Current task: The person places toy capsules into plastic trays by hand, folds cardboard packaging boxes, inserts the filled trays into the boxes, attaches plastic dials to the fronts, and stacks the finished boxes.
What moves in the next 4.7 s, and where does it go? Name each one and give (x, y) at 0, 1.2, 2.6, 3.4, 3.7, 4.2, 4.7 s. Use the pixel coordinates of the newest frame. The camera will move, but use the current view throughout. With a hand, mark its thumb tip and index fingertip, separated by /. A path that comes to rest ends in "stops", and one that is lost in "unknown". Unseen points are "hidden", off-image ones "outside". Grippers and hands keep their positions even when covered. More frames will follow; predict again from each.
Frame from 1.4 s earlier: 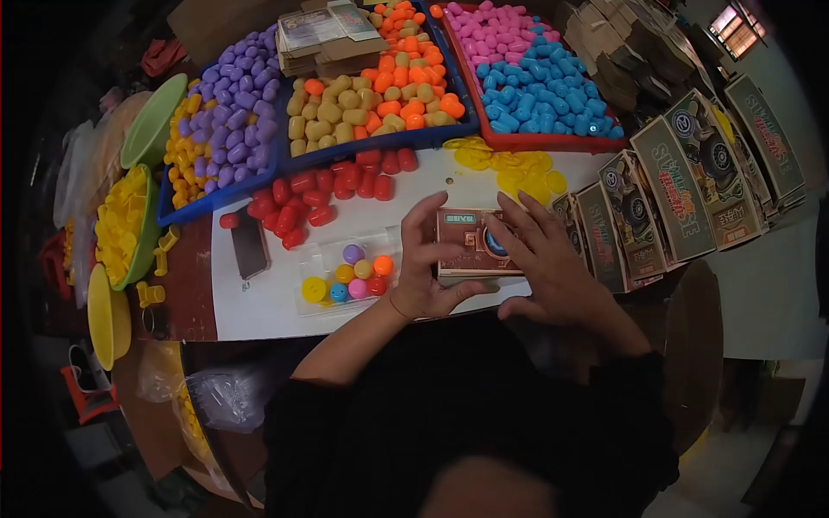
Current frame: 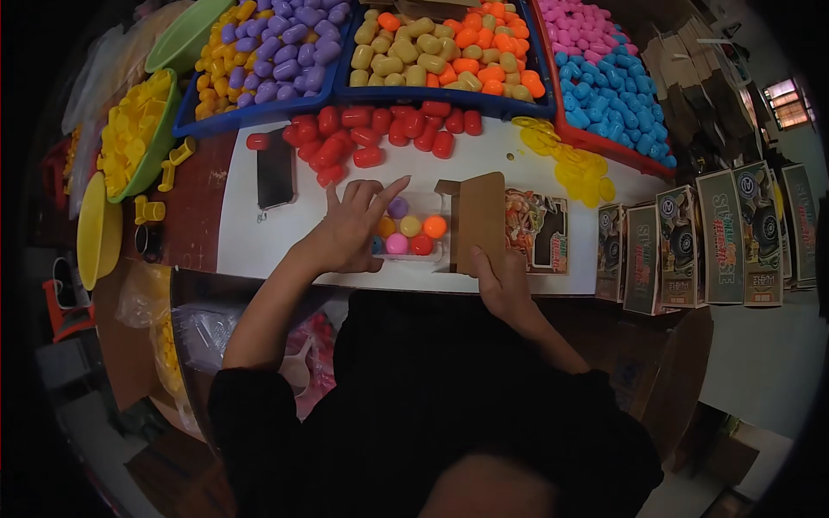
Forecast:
printed cardboard toy box: (516, 231) (462, 223) stops
clear plastic tray filled with capsules: (402, 229) (383, 231) hidden hidden hidden hidden hidden
yellow plastic dial: hidden hidden hidden (478, 212) (446, 242) (441, 249) (447, 244)
left hand: (372, 270)/(400, 179) (350, 244)/(356, 240) (410, 283)/(431, 245) (426, 272)/(432, 227) (423, 267)/(412, 197) (426, 251)/(415, 231) (378, 191)/(350, 155)
right hand: (475, 250)/(472, 253) (409, 251)/(408, 253) (561, 151)/(561, 150) (483, 230)/(488, 210) (454, 262)/(458, 234) (459, 264)/(451, 243) (482, 228)/(484, 206)

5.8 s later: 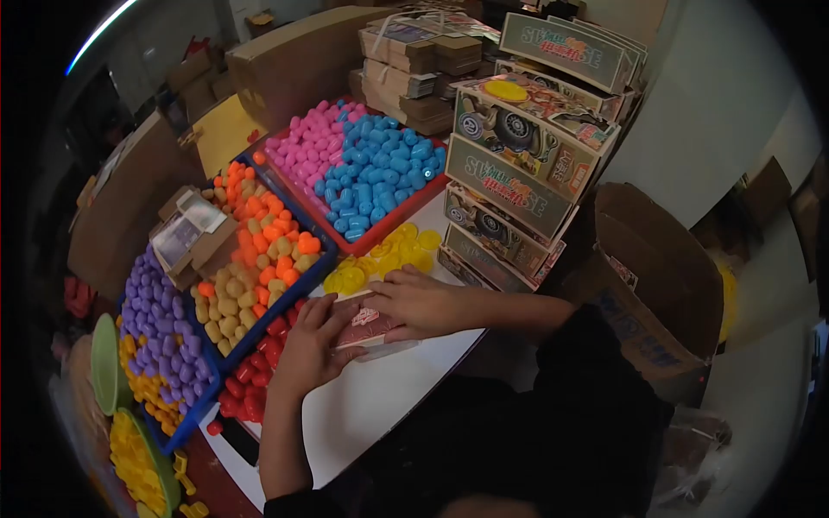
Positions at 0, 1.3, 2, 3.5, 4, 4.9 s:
printed cardboard toy box: (367, 321) (560, 85) hidden (537, 71) stops
clear plastic tray: hidden hidden hidden (297, 409) (340, 409) (323, 408)
left hand: (362, 359)/(356, 310) outside outside (258, 485)/(256, 476) (195, 488)/(180, 480) (316, 445)/(309, 438)
right hand: (394, 344)/(371, 304) (620, 114)/(637, 71) (601, 140)/(613, 131) (323, 453)/(315, 455) (358, 438)/(340, 437) (274, 395)/(262, 390)

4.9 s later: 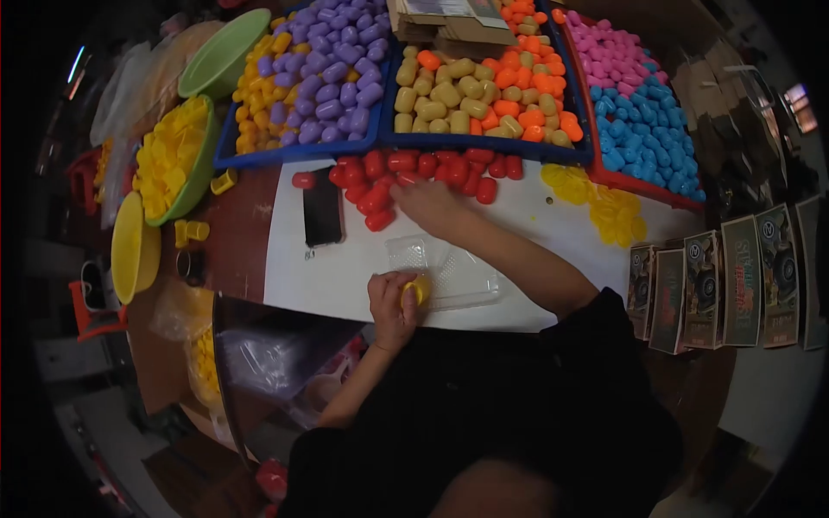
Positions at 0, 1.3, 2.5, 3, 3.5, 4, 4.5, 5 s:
clear plastic tray: (443, 272) (443, 272) (443, 272) (443, 272) (446, 246) (436, 256) stops
yellow plastic cup piece: (414, 291) (412, 272) (412, 274) (414, 271) (407, 263) (401, 273) stops
red toy capsule: hidden (627, 103) (601, 103) (578, 134) (539, 187) (470, 272) stops
blue toy capsule: hidden hidden hidden (447, 250) (427, 276) stops
purple toy capsule: hidden hidden hidden hidden hidden hidden (236, 134) (378, 218)
tan toy capsule: hidden hidden hidden hidden hidden hidden (540, 75) (540, 122)
left hand: (410, 289)/(410, 278) (400, 271)/(404, 265) (400, 267)/(400, 266) (402, 267)/(406, 261) (399, 251)/(383, 223) (287, 100)/(274, 104) (247, 125)/(249, 115) (406, 230)/(399, 206)
right hand: (410, 207)/(403, 193) (619, 80)/(626, 85) (590, 101)/(596, 100) (461, 272)/(441, 247) (450, 301)/(426, 257) (516, 151)/(519, 113) (527, 79)/(534, 65) (516, 123)/(523, 103)

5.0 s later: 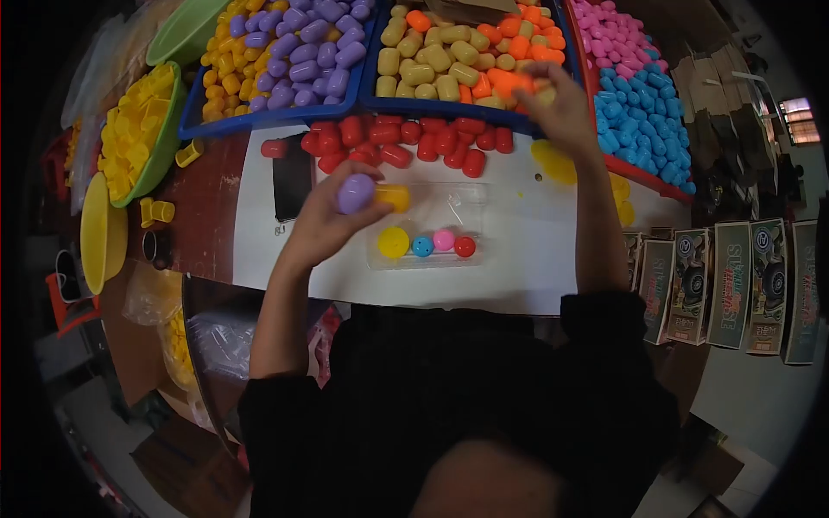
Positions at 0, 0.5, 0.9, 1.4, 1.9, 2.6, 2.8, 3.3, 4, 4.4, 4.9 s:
clear plastic tray: (427, 227) (427, 227) (427, 227) (427, 227) (427, 227) (427, 227) (427, 227) (427, 227) (427, 227) (427, 227) (417, 257)
yellow plastic cup piece: (392, 242) (392, 242) (392, 242) (392, 242) (392, 242) (392, 242) (392, 242) (392, 242) (392, 242) (392, 242) (380, 253)
red toy capsule: (464, 246) (464, 246) (464, 246) (464, 246) (464, 246) (464, 246) (464, 246) (464, 246) hidden hidden (442, 270)
blue toy capsule: (421, 246) (421, 246) (421, 246) (421, 246) (421, 246) (421, 246) (421, 246) (421, 246) (421, 246) (421, 246) (406, 262)
pink toy capsule: (443, 240) (443, 240) (443, 240) (443, 240) (443, 240) (443, 240) (443, 240) (443, 240) hidden hidden (418, 271)
golden yellow toy capsule: (392, 198) (412, 246) stops
purple toy capsule: (356, 193) (408, 201) (439, 214) (420, 223) (420, 223) (420, 223) (420, 223) (420, 223) (420, 223) (420, 223) (421, 232)
orange toy capsule: (513, 85) (438, 247) (438, 247) (438, 247) (438, 247) (438, 247) (438, 247) (438, 247) (438, 247) (435, 251) (432, 256)
tan toy capsule: (544, 97) (477, 239) (473, 235) (454, 243) (454, 243) (454, 243) (454, 243) (454, 243) hidden hidden (457, 248)
printed cardboard toy box: hidden hidden hidden outside (495, 18) (592, 227) (592, 248) (582, 237) (577, 239) (560, 247) (533, 251)
left hand: (388, 208)/(380, 180) (421, 221)/(422, 190) (445, 225)/(441, 204) (417, 182)/(407, 176) (488, 68)/(443, 7) (557, 282)/(582, 238) (565, 312)/(589, 243) (586, 295)/(589, 234) (510, 267)/(530, 269) (472, 326)/(515, 262) (397, 285)/(438, 209)
right hand: (516, 95)/(524, 74) (474, 260)/(467, 228) (468, 262)/(474, 233) outside (557, 87)/(576, 70) (586, 276)/(643, 245) (594, 306)/(631, 290) (578, 297)/(620, 223) (614, 286)/(644, 261) (510, 275)/(522, 252) (500, 277)/(493, 272)

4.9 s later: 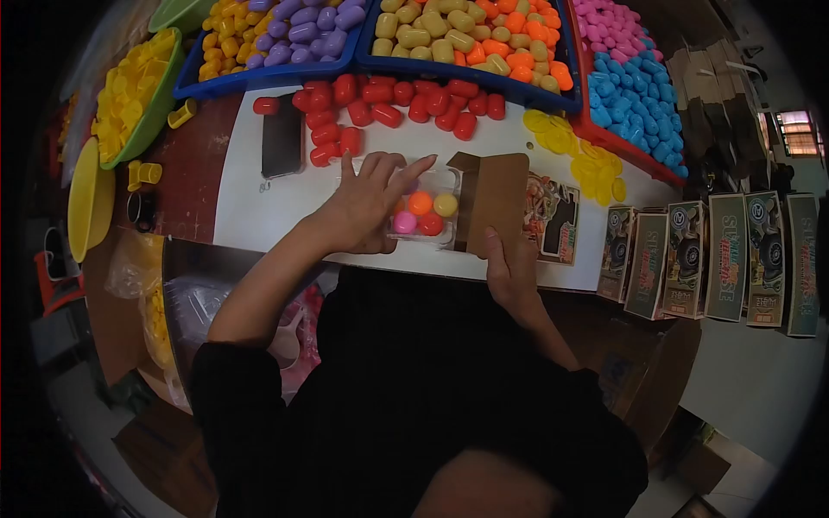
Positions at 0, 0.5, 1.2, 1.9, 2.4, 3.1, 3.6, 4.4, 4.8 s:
clear plastic tray: (404, 207) (377, 204) hidden hidden hidden hidden hidden hidden hidden
yellow plastic cup piece: (353, 213) (353, 215) hidden hidden hidden hidden hidden hidden (567, 199)
printed cardboard toy box: (525, 214) (454, 212) (464, 202) (491, 207) (483, 208) (489, 207) (491, 222) (565, 243) (647, 205)
yellow plastic dial: hidden hidden hidden hidden hidden (469, 226) (469, 239) (568, 254) hidden
left hand: (382, 240)/(428, 157) (365, 199)/(346, 148) (405, 190)/(430, 204) (407, 212)/(416, 182) (423, 274)/(442, 230) (436, 259)/(447, 193) (439, 233)/(442, 213) (456, 140)/(454, 109) (545, 170)/(540, 115)
right hand: (491, 230)/(483, 226) (416, 230)/(412, 230) (431, 250)/(443, 202) (480, 234)/(466, 207) (566, 148)/(571, 133) (469, 249)/(479, 224) (475, 257)/(471, 240) (487, 282)/(515, 244) (585, 218)/(604, 188)

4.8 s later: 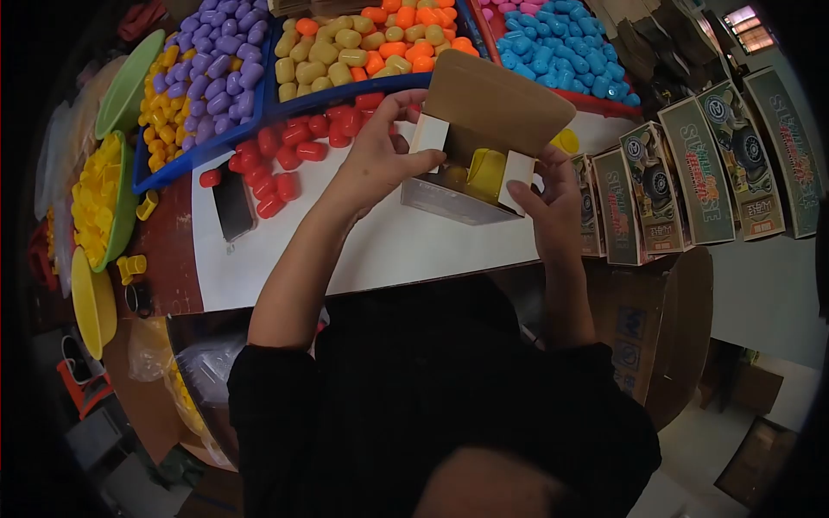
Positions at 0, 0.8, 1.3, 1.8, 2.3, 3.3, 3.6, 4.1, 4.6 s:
printed cardboard toy box: (477, 155) (478, 174) (490, 212) (491, 207) (539, 213) (550, 206) stops
yellow plastic dial: hidden hidden (465, 202) (455, 214) (519, 200) (540, 184) (546, 179) stops
clear plastic tray: hidden hidden hidden hidden hidden (218, 370) (156, 378) (368, 240) (373, 240)
left hand: (445, 153)/(429, 100) (459, 225)/(482, 147) (393, 188)/(387, 155) (428, 219)/(428, 196) (187, 290)/(177, 276) (245, 394)/(241, 399) (167, 421)/(179, 419) (144, 222)/(134, 204) (146, 241)/(145, 239)
right hand: (511, 185)/(526, 146) (481, 229)/(494, 146) (474, 256)/(474, 218) (456, 247)/(471, 204) (496, 216)/(533, 184) (458, 201)/(460, 160) (387, 275)/(366, 234) (392, 288)/(373, 268) (387, 286)/(376, 272)

